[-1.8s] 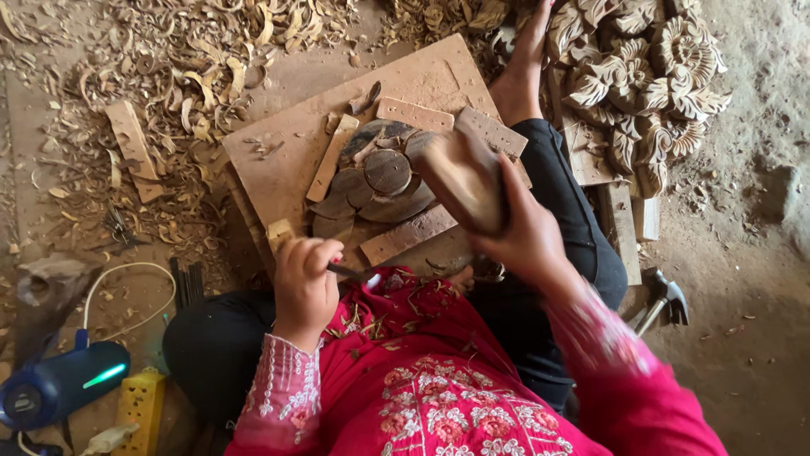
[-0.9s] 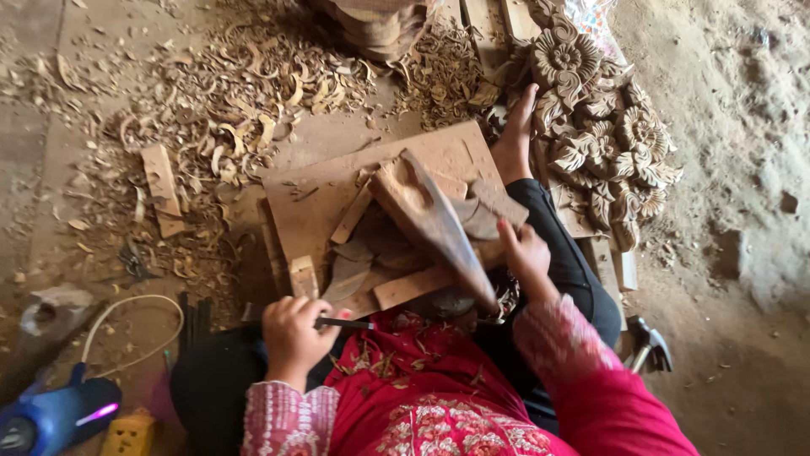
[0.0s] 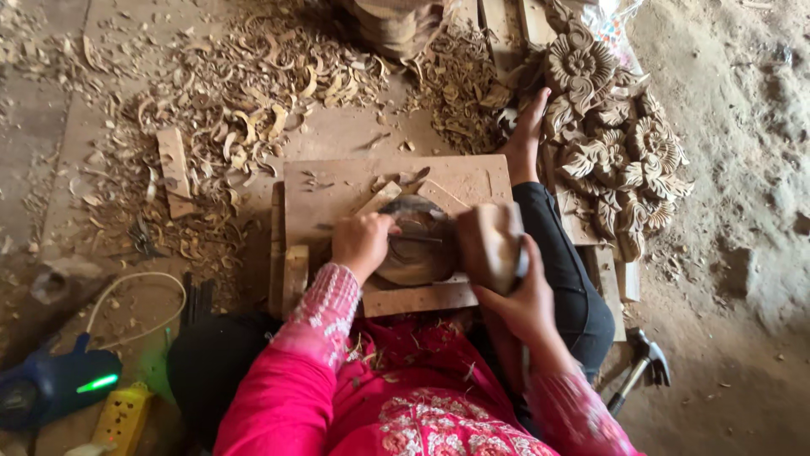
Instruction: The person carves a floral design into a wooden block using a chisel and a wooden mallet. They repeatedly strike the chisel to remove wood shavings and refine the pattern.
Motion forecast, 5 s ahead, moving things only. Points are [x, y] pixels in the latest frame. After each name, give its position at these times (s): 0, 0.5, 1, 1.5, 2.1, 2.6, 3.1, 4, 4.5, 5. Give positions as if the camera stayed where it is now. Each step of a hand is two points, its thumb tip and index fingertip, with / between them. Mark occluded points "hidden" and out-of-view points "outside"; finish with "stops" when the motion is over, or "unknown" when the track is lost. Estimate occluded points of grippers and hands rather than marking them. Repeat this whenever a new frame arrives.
wooden mallet: [494, 260] [504, 275] [502, 271] [506, 274] [527, 308] [564, 317] [587, 338] [568, 317] [560, 308] [561, 309]
dark narrow metal chisel: [408, 236] [183, 182] [183, 352] hidden hidden hidden hidden hidden hidden hidden
steel chisel with flared blade: hidden hidden hidden hidden hidden hidden [310, 297] [518, 311] [529, 305] [523, 296]
left hand: [393, 223]/[394, 224] [181, 194]/[170, 192] [172, 364]/[174, 353] [205, 318]/[206, 313] [292, 273]/[288, 265] [372, 246]/[367, 234] [330, 306]/[324, 279] [530, 351]/[504, 302] [537, 308]/[523, 299] [529, 296]/[515, 291]
right hand: [478, 288]/[529, 232] [499, 305]/[552, 252] [512, 280]/[568, 231] [510, 272]/[564, 226] [514, 327]/[572, 278] [507, 344]/[556, 280] [522, 361]/[586, 305] [520, 352]/[587, 305] [521, 356]/[589, 303] [534, 359]/[598, 308]

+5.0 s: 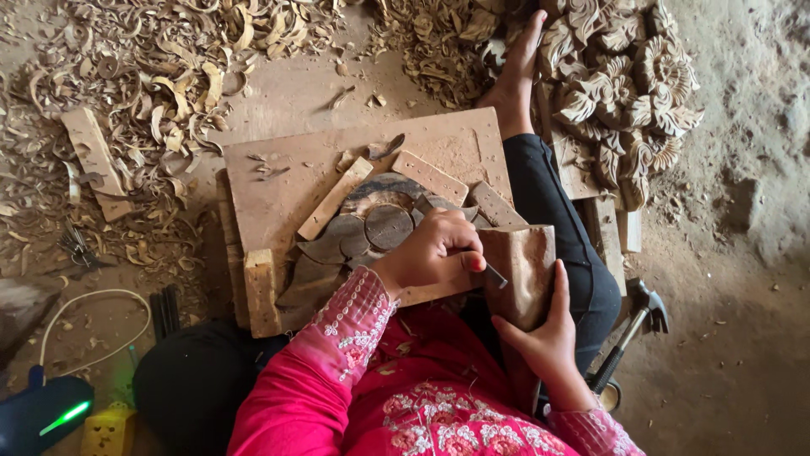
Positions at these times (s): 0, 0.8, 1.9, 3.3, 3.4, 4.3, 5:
wooden mallet: [520, 281] [541, 289] [645, 301] [599, 233] [548, 217] [533, 173] [534, 146]
steel chisel with flared blade: [481, 265] [470, 243] [488, 240] [481, 198] [465, 197] [457, 171] [446, 153]
left hand: [486, 266]/[472, 258] [491, 258]/[477, 246] [494, 245]/[479, 239] [490, 201]/[477, 203] [489, 199]/[475, 199] [470, 167]/[456, 173] [455, 147]/[444, 157]
right hand: [499, 320]/[567, 262] [505, 343]/[599, 293] [567, 341]/[576, 283] [561, 265]/[599, 214] [539, 263]/[579, 204] [551, 208]/[570, 152] [527, 170]/[550, 108]

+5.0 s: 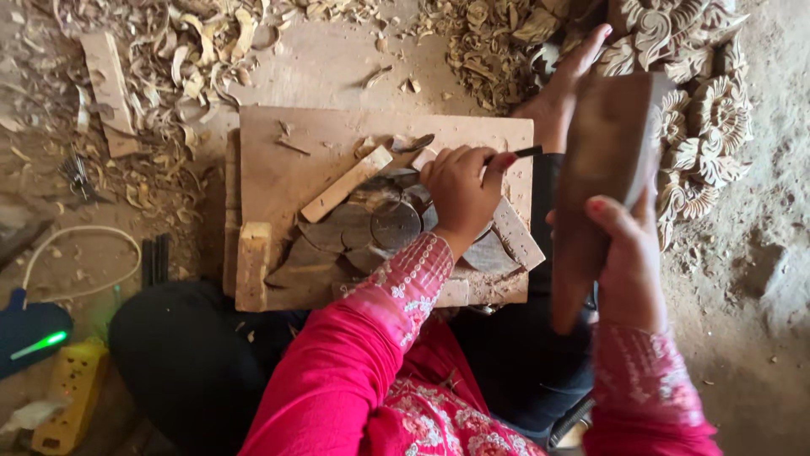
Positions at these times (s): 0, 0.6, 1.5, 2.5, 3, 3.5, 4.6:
wooden mallet: [605, 177] [542, 286] [488, 290] [53, 348] [207, 267] [211, 265] [241, 175]
steel chisel with flared blade: [500, 158] [442, 241] [301, 237] hidden hidden hidden [331, 185]
left hand: [513, 155]/[496, 161] [444, 242]/[442, 239] [322, 227]/[311, 224] [341, 230]/[335, 209] [341, 217]/[325, 202] [340, 214]/[339, 204] [359, 180]/[361, 192]
right hand: [593, 202]/[633, 139] [529, 319]/[592, 246] [480, 341]/[539, 281] [212, 317]/[34, 345] [252, 286]/[133, 333] [259, 278]/[150, 297] [329, 226]/[186, 165]

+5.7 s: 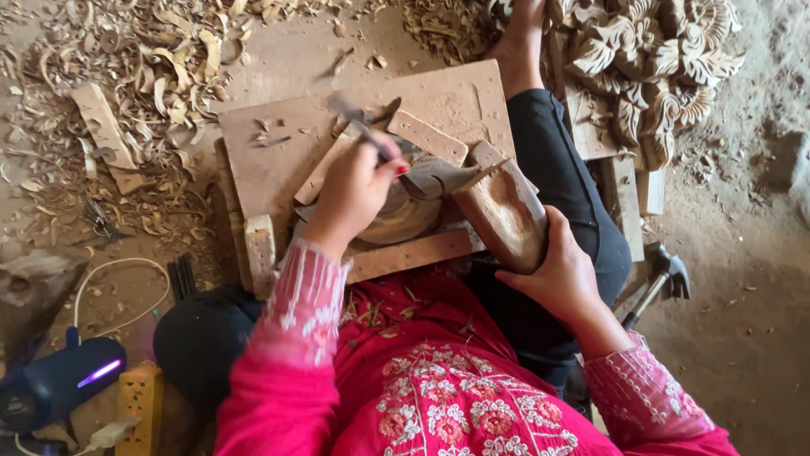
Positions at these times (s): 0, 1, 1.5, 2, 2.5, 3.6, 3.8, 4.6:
wooden mallet: [504, 215] [512, 68] [619, 57] [567, 91] [614, 112] [595, 172] [559, 196] [581, 201]
steel chisel with flared blade: [367, 132] [439, 129] [448, 129] [472, 143] [479, 148] [485, 190] [481, 195] [312, 161]
left hand: [395, 162]/[391, 157] [437, 163]/[433, 148] [447, 163]/[439, 150] [449, 180]/[447, 167] [453, 181]/[454, 175] [453, 205]/[452, 199] [444, 200]/[453, 195] [334, 168]/[331, 165]
right hand: [499, 274]/[549, 205] [537, 113]/[590, 35] [578, 88]/[671, 0] [571, 153]/[612, 71] [575, 155]/[671, 90] [561, 224]/[642, 169] [550, 249]/[621, 187] [547, 251]/[616, 187]

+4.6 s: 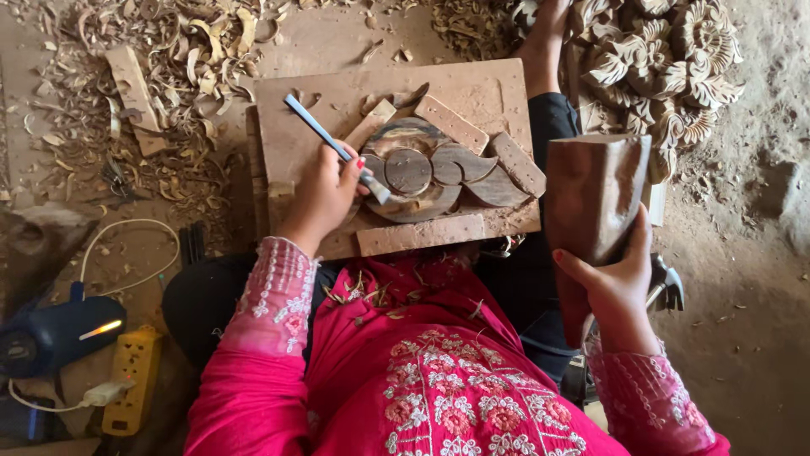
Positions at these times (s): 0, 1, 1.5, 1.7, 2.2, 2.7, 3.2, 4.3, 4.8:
wooden mallet: [595, 209] [367, 18] [278, 80] [306, 100] [242, 42] [330, 127] [432, 85] [298, 66] [388, 91]
steel chisel with flared blade: [337, 148] [349, 155] [346, 161] [355, 173] [343, 169] [324, 194] [336, 158] [345, 171] [329, 185]
left hand: [357, 157]/[354, 154] [375, 165]/[364, 164] [372, 167]/[361, 166] [370, 169]/[359, 168] [374, 175]/[365, 178] [340, 182]/[343, 186] [362, 169]/[351, 166] [376, 176]/[364, 176] [353, 177]/[348, 178]
right hand: [559, 255]/[629, 198] [383, 75]/outside [346, 73]/[300, 19] [347, 95]/[280, 51] [323, 94]/[265, 7] [392, 180]/[364, 81] [466, 175]/[511, 51] [360, 99]/[289, 27] [435, 158]/[433, 51]

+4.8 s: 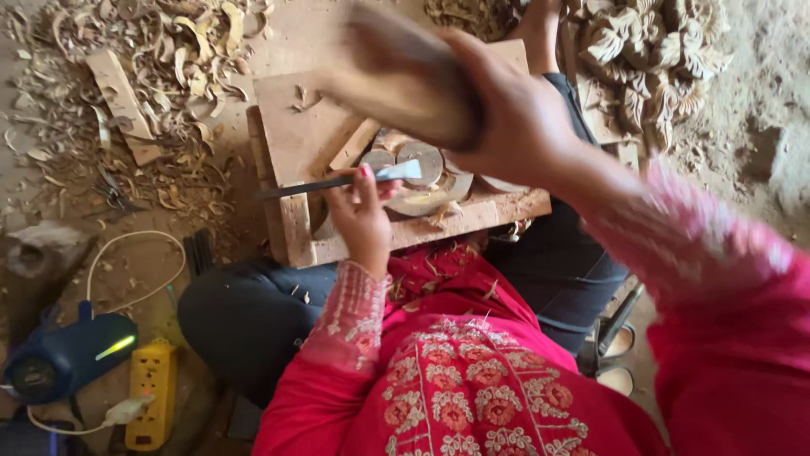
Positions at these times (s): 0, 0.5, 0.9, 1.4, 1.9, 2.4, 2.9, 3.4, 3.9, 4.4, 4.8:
wooden mallet: [408, 82] [569, 178] [590, 124] [635, 45] [635, 63] [669, 67] [655, 81] [621, 126] [574, 203] [562, 208] [525, 201]
steel chisel with flared blade: [342, 181] [548, 153] [521, 101] [509, 93] [505, 121] [508, 128] [507, 129] [511, 144] [465, 239] [426, 215] [369, 205]
left hand: [366, 171]/[361, 173] [553, 157]/[546, 147] [523, 104]/[519, 113] [507, 93]/[503, 114] [514, 118]/[509, 132] [525, 111]/[517, 130] [526, 115]/[515, 139] [524, 127]/[509, 149] [521, 246]/[487, 241] [417, 210]/[423, 194] [381, 186]/[385, 184]
right hand: [456, 149]/[456, 38] [552, 231]/[601, 154] [578, 189]/[620, 110] [598, 123]/[682, 43] [598, 139]/[687, 58] [632, 150]/[725, 74] [604, 153]/[690, 85] [589, 180]/[672, 114] [568, 252]/[621, 185] [555, 261]/[605, 192] [523, 254]/[565, 179]

